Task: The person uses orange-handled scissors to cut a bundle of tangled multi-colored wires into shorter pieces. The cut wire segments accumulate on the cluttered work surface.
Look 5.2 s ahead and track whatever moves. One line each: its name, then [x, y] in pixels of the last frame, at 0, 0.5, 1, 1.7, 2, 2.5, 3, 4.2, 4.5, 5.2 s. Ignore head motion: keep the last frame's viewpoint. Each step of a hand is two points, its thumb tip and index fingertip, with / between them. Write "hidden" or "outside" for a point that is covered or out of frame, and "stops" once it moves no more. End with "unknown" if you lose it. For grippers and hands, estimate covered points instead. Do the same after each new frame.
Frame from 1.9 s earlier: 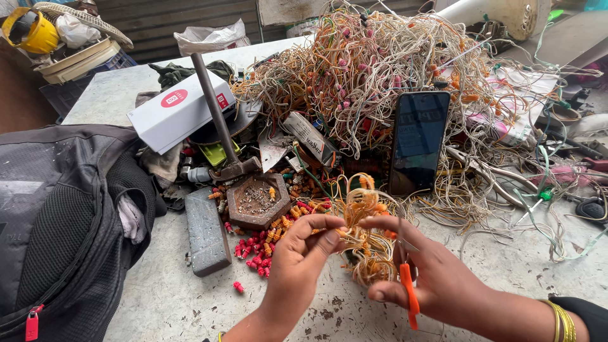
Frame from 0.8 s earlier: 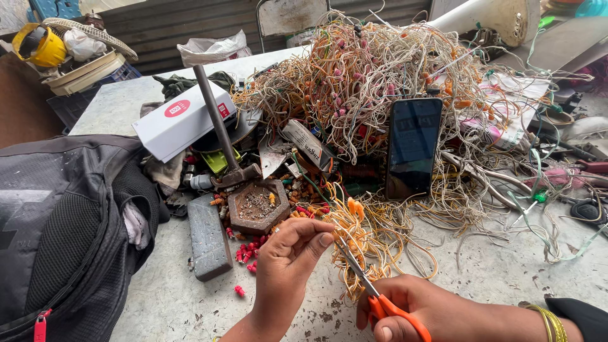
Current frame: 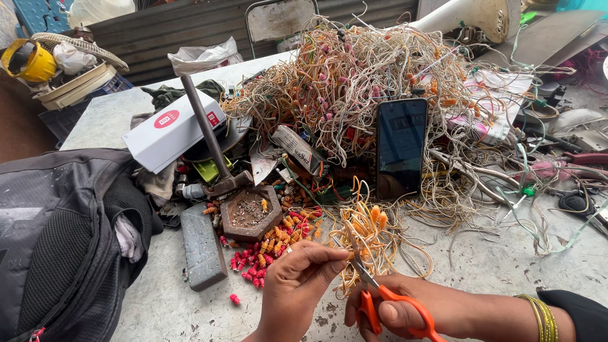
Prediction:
orange-handled scissors: [374, 287] [374, 289] [374, 288] [365, 312] [365, 320] [366, 323] [370, 294] [372, 291] [374, 293] [367, 306]
small bundle of orange and white wires: [366, 239] [370, 240] [363, 236] [353, 241] [353, 241] [347, 240] [360, 243] [364, 258] [363, 261] [363, 253]
left hand: [340, 266]/[343, 256] [343, 268]/[346, 257] [342, 265]/[344, 256] [279, 229]/[284, 219] [331, 237]/[334, 213] [310, 231]/[301, 220] [321, 243]/[315, 233] [336, 269]/[330, 255] [344, 275]/[338, 264] [288, 239]/[288, 231]
right hand: [392, 308]/[357, 327] [391, 315]/[356, 323] [390, 303]/[368, 328] outside/[380, 340] outside outside [381, 331]/[364, 323] [378, 327]/[360, 318] [382, 329]/[363, 322] outside/[387, 327]

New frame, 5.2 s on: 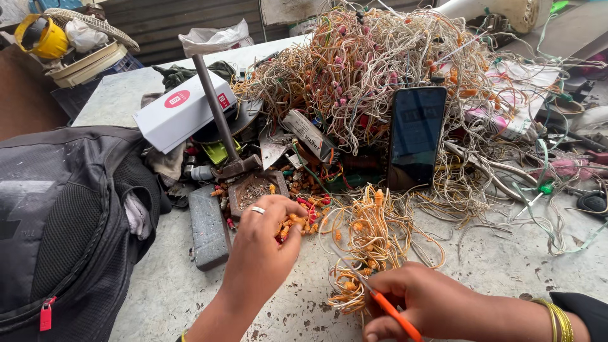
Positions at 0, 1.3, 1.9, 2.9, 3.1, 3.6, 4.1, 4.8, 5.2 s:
orange-handled scissors: [374, 294] [388, 266] [380, 278] [382, 278] [383, 274] [379, 283] [381, 280] [374, 286] [376, 286]
small bundle of orange and white wires: [372, 242] [375, 229] [376, 236] [386, 238] [387, 237] [386, 239] stops
left hand: [298, 224]/[297, 216] [358, 249]/[336, 225] [330, 233]/[331, 220] [351, 256]/[347, 241] [355, 258]/[349, 246] [351, 257]/[348, 244] [353, 261]/[354, 251] [312, 225]/[310, 197] [337, 241]/[336, 231]
right hand: [369, 336]/[393, 316] [378, 291]/[380, 291] [380, 306]/[376, 306] [411, 298]/[368, 316] [411, 281]/[372, 319] [377, 315]/[378, 321] [400, 296]/[368, 317] [370, 311]/[375, 316] [392, 311]/[372, 321]

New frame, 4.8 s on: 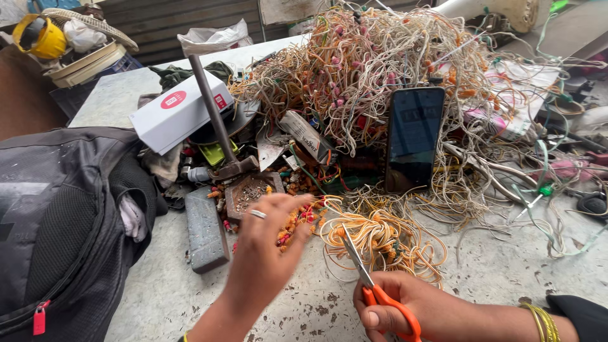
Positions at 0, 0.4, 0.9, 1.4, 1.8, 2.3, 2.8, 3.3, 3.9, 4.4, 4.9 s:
orange-handled scissors: [371, 287] [373, 287] [377, 286] [378, 289] [376, 294] [373, 292] [375, 291] [390, 274] [415, 223] [415, 220] [413, 227]
small bundle of orange and white wires: [378, 241] [379, 241] [385, 245] [385, 247] [385, 247] [385, 247] [385, 247] [385, 247] [369, 238] stops
left hand: [309, 225]/[307, 198] [333, 242]/[332, 232] [345, 262]/[344, 250] [345, 272]/[347, 261] [342, 267]/[345, 259] [344, 265]/[346, 259] [352, 277]/[350, 265] [298, 234]/[300, 228] [340, 262]/[341, 246] [339, 258]/[348, 248] [342, 257]/[348, 240]
right hand: [366, 313]/[372, 317] [388, 313]/[369, 322] [412, 295]/[368, 336] [406, 299]/[368, 338] [386, 324]/[383, 336] [395, 318]/[368, 330] [393, 315]/[371, 333] [393, 300]/[387, 307] [408, 235]/[382, 231] [400, 231]/[380, 223] [391, 243]/[376, 223]

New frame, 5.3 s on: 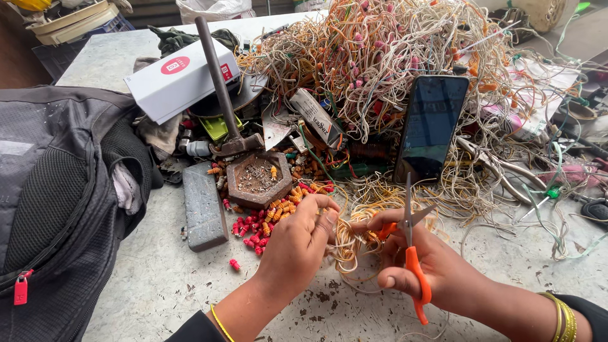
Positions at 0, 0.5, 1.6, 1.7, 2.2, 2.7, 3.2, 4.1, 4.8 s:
orange-handled scissors: [409, 242] [394, 266] [388, 287] [387, 288] [385, 285] [385, 286] [386, 281] [380, 277] [386, 272]
small bundle of orange and white wires: [369, 231] [387, 231] [398, 223] [398, 223] [382, 221] [382, 220] [385, 218] [381, 219] [386, 226]
left hand: [332, 212]/[333, 210] [337, 224]/[342, 212] [346, 245]/[351, 234] [346, 248]/[354, 240] [360, 257]/[359, 241] [350, 260]/[352, 242] [358, 260]/[362, 246] [339, 239]/[341, 229] [342, 237]/[335, 209]
right hand: [385, 278]/[370, 222] [408, 287]/[362, 299] [394, 326]/[371, 310] [398, 326]/[375, 313] [384, 325]/[375, 300] [389, 329]/[375, 300] [385, 326]/[372, 297] [376, 318]/[386, 307] [395, 307]/[362, 295]

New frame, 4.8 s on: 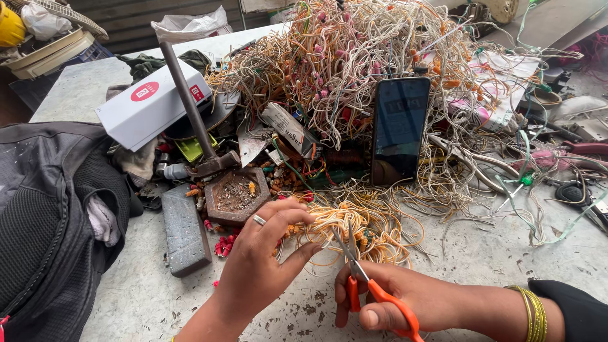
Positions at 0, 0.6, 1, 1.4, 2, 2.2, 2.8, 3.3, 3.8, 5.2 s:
orange-handled scissors: [363, 277] [366, 266] [363, 282] [361, 280] [362, 285] [363, 298] [363, 286] [362, 287] [360, 292] [363, 286]
small bundle of orange and white wires: [359, 231] [358, 233] [353, 237] [353, 233] [353, 236] [349, 242] [335, 240] [350, 246] [346, 243] [332, 238]
left hand: [318, 246]/[307, 219] [321, 251]/[316, 229] [305, 225]/[309, 229] [305, 233]/[294, 213] [309, 232]/[319, 222] [307, 233]/[321, 225] [303, 236]/[302, 210] [321, 247]/[320, 222] [319, 242]/[312, 226] [308, 233]/[311, 218]
right hand: [369, 315]/[343, 302] [371, 297]/[349, 291] [361, 317]/[358, 311] [358, 324]/[358, 308] [356, 331]/[370, 303] outside/[377, 314] [376, 332]/[369, 316] [374, 335]/[370, 313] [368, 339]/[364, 315] [385, 327]/[360, 318]

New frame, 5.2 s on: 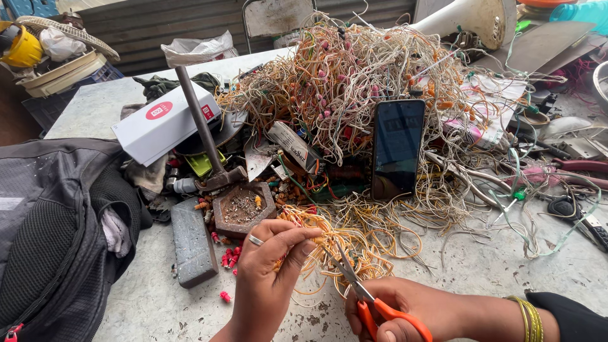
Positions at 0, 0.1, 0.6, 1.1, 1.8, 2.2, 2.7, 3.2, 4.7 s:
orange-handled scissors: [365, 295] [366, 297] [370, 292] [368, 294] [401, 245] [369, 313] [418, 230] [403, 230] [361, 297]
small bundle of orange and white wires: [334, 249] [335, 247] [354, 246] [347, 249] [353, 212] [344, 231] [335, 240] [331, 232] [310, 238]
left hand: [312, 244]/[315, 230] [316, 246]/[316, 230] [343, 279]/[343, 259] [340, 273]/[341, 253] [320, 260]/[323, 240] [350, 274]/[302, 206] [328, 259]/[307, 211] [341, 280]/[348, 262] [318, 251]/[324, 239]
right hand: [386, 333]/[362, 328] [387, 331]/[363, 330] [391, 333]/[355, 314] outside/[371, 324] [432, 263]/[374, 271] outside [421, 250]/[377, 241] [382, 255]/[370, 218] [403, 306]/[356, 341]

